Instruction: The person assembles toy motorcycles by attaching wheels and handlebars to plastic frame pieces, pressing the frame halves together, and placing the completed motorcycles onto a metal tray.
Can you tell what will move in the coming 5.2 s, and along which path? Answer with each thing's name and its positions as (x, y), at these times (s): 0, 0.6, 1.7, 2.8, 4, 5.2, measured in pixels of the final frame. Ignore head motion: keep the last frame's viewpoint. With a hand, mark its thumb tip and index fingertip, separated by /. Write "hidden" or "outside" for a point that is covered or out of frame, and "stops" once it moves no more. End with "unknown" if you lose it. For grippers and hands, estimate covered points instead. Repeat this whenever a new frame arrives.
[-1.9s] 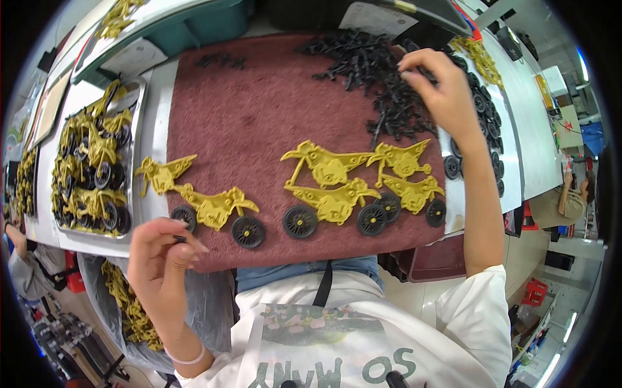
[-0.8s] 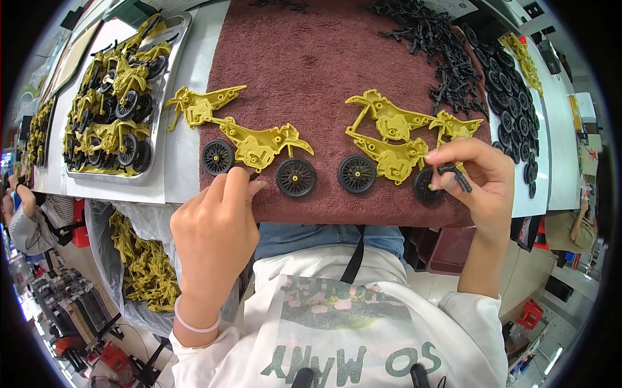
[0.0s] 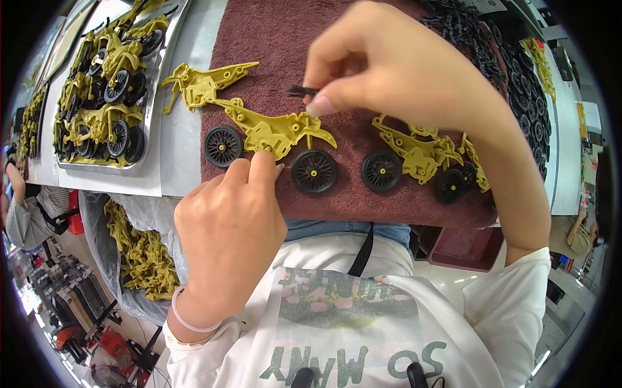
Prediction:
yellow motorcycle frame half with axle pegs: (272, 133) (272, 133) (272, 133) hidden (290, 129) (279, 141)
yellow motorcycle frame cover half: (198, 85) (198, 85) (202, 85) (284, 104) (291, 149) (289, 164)
black toy handlebar: (304, 92) (289, 106) (308, 102) hidden (293, 103) (289, 110)
small black kickstand: hidden hidden (270, 168) hidden (295, 188) (298, 195)
left hand: (264, 177)/(256, 187) (265, 180)/(259, 188) (275, 177)/(252, 191) (295, 191)/(211, 134) (259, 167)/(258, 130) (278, 188)/(252, 154)
right hand: (318, 109)/(316, 86) (307, 109)/(327, 98) (230, 81)/(228, 54) (324, 146)/(291, 42) (315, 151)/(316, 123) (306, 168)/(311, 130)

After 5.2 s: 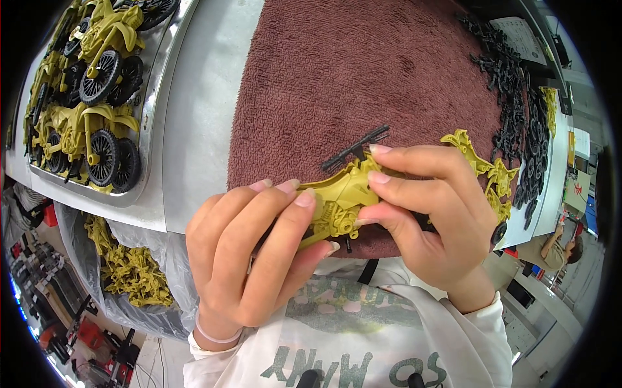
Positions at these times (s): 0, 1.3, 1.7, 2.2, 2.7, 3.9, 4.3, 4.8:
yellow motorcycle frame half with axle pegs: (335, 182) (330, 171) (319, 212) (335, 269) (360, 295) (338, 199) (329, 160) hidden
yellow motorcycle frame cover half: (337, 206) (330, 188) (323, 231) (329, 291) (354, 317) (349, 228) (342, 181) (349, 183)
black toy handlebar: (356, 147) (359, 140) (377, 188) (409, 280) (428, 311) (399, 184) (362, 133) (367, 133)
small black kickstand: (348, 243) (340, 231) hidden hidden hidden (352, 268) (352, 221) (354, 229)
left hand: (325, 234)/(301, 195) (302, 214)/(285, 169) (311, 246)/(273, 212) (300, 323)/(269, 260) (333, 363)/(290, 305) (304, 217)/(295, 177) (295, 199)/(283, 151) (304, 207)/(312, 167)
right hand: (359, 214)/(380, 179) (357, 189)/(392, 148) (355, 233)/(451, 148) (359, 308)/(379, 250) (370, 317)/(394, 278) (376, 232)/(402, 158) (385, 187)/(389, 146) (397, 181)/(407, 161)

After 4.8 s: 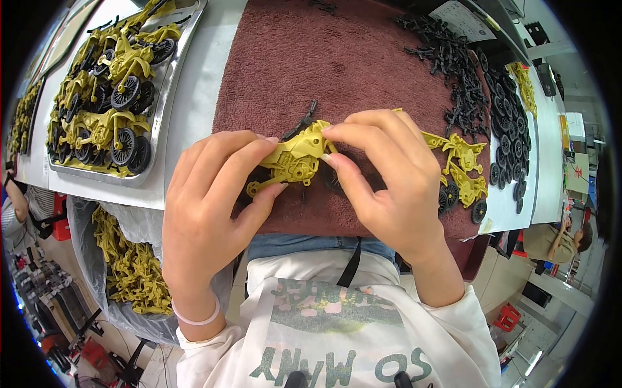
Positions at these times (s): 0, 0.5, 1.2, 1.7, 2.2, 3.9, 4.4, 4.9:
yellow motorcycle frame half with axle pegs: hidden hidden hidden (290, 157) (296, 165) (293, 162) (302, 157) (305, 163)
yellow motorcycle frame cover half: (295, 160) (294, 159) (301, 168) (307, 181) (332, 219) (255, 89) (252, 94) (252, 94)
black toy handlebar: (302, 120) (301, 121) (305, 125) (300, 134) (303, 138) (400, 76) (341, 91) (305, 142)
left hand: (268, 187)/(264, 148) (267, 187)/(264, 149) (277, 196)/(270, 153) (286, 204)/(272, 174) (309, 233)/(303, 202) (242, 114)/(234, 78) (311, 225)/(294, 173) (309, 223)/(297, 176)
right hand: (338, 157)/(335, 135) (334, 160)/(332, 144) (336, 176)/(336, 148) (312, 125)/(304, 107) (321, 133)/(317, 117) (399, 54)/(373, 70) (338, 88)/(339, 100) (324, 141)/(324, 127)

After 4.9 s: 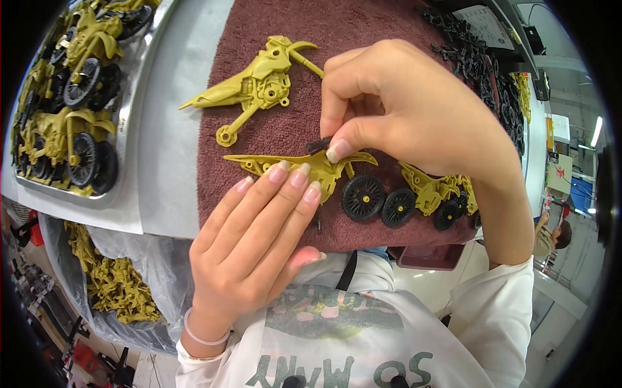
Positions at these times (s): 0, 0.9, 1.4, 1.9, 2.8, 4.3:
yellow motorcycle frame cover half: (264, 83) (264, 83) (264, 83) (379, 29) (304, 167) (315, 184)
black toy handlebar: (321, 145) (326, 137) (335, 126) (335, 126) (335, 126) (342, 136)
left hand: (326, 245)/(310, 187) (312, 239)/(305, 193) (304, 229)/(310, 185) (283, 163)/(292, 127) (271, 198)/(284, 148) (281, 218)/(278, 167)
right hand: (343, 146)/(345, 128) (349, 140)/(353, 126) (292, 88)/(268, 51) (400, 68)/(399, 6) (326, 195)/(325, 153) (338, 186)/(389, 128)

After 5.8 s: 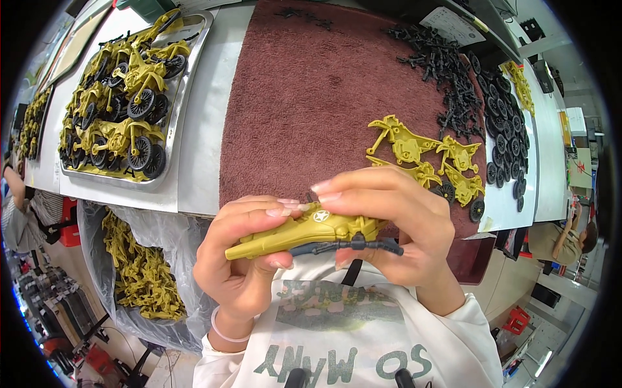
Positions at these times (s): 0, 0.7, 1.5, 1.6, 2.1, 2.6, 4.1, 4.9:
yellow motorcycle frame half with axle pegs: (306, 210) (302, 213) (326, 242) (327, 247) (320, 253) (248, 193) (101, 82) hidden
yellow motorcycle frame cover half: (306, 233) (302, 226) (326, 227) (327, 234) (321, 242) (241, 205) (95, 84) hidden
black toy wheel: hidden hidden (275, 241) (278, 245) (274, 257) (197, 174) hidden hidden
black toy wheel: hidden hidden (369, 230) (375, 243) (363, 239) hidden hidden hidden
black toy handlebar: (350, 245) (362, 215) hidden hidden hidden (298, 219) hidden hidden
small black kickstand: (311, 196) (303, 220) (296, 243) (300, 249) (295, 255) hidden hidden hidden
yellow motorcycle frame half with axle pegs: (418, 174) (418, 174) (418, 174) (418, 174) (418, 174) (418, 174) (399, 184) (364, 198)
black toy wheel: (371, 191) (371, 191) (371, 191) (371, 191) (371, 191) (371, 191) (368, 198) (337, 223)
left hand: (299, 263)/(274, 209) (301, 242)/(271, 183) (320, 246)/(302, 223) (314, 244)/(304, 227) (315, 257)/(301, 242) (228, 218)/(203, 162) (94, 69)/(86, 66) (304, 22)/(304, 14)
right hand: (329, 253)/(330, 203) (332, 244)/(333, 196) (324, 260)/(321, 213) (315, 267)/(321, 218) (320, 268)/(325, 223) (364, 269)/(333, 145) (432, 212)/(437, 190) (390, 211)/(395, 191)

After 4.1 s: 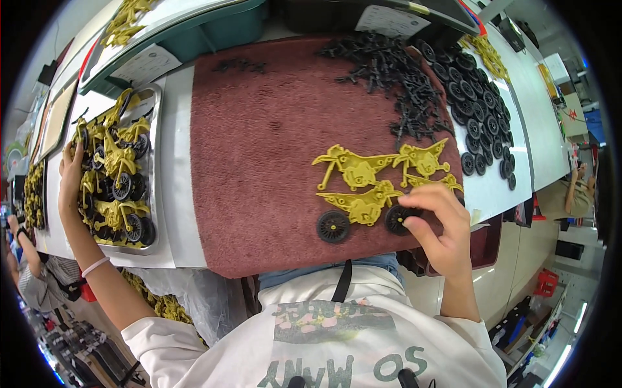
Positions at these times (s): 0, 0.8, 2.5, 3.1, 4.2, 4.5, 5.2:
yellow motorcycle frame half with axle pegs: (363, 206) (329, 230) (337, 229) (333, 220) (321, 213) stops
black toy wheel: (333, 227) (306, 258) (313, 257) (309, 250) (285, 228) stops
black toy wheel: (400, 219) hidden (378, 233) (373, 219) (358, 232) stops
small black kickstand: hidden (244, 70) hidden (275, 282) hidden hidden (316, 240)
black toy handlebar: hidden hidden hidden hidden (412, 212) (408, 195) (327, 187)
left hand: (78, 146)/(70, 142) (241, 70)/(239, 61) (273, 273)/(266, 272) (274, 283)/(274, 278) (325, 242)/(315, 261) (323, 241)/(319, 253) (323, 246)/(313, 259)
right hand: (401, 227)/(400, 205) (358, 234)/(355, 217) (387, 174)/(406, 157) (336, 258)/(335, 243) (399, 223)/(402, 201) (402, 205)/(403, 187) (338, 193)/(331, 179)

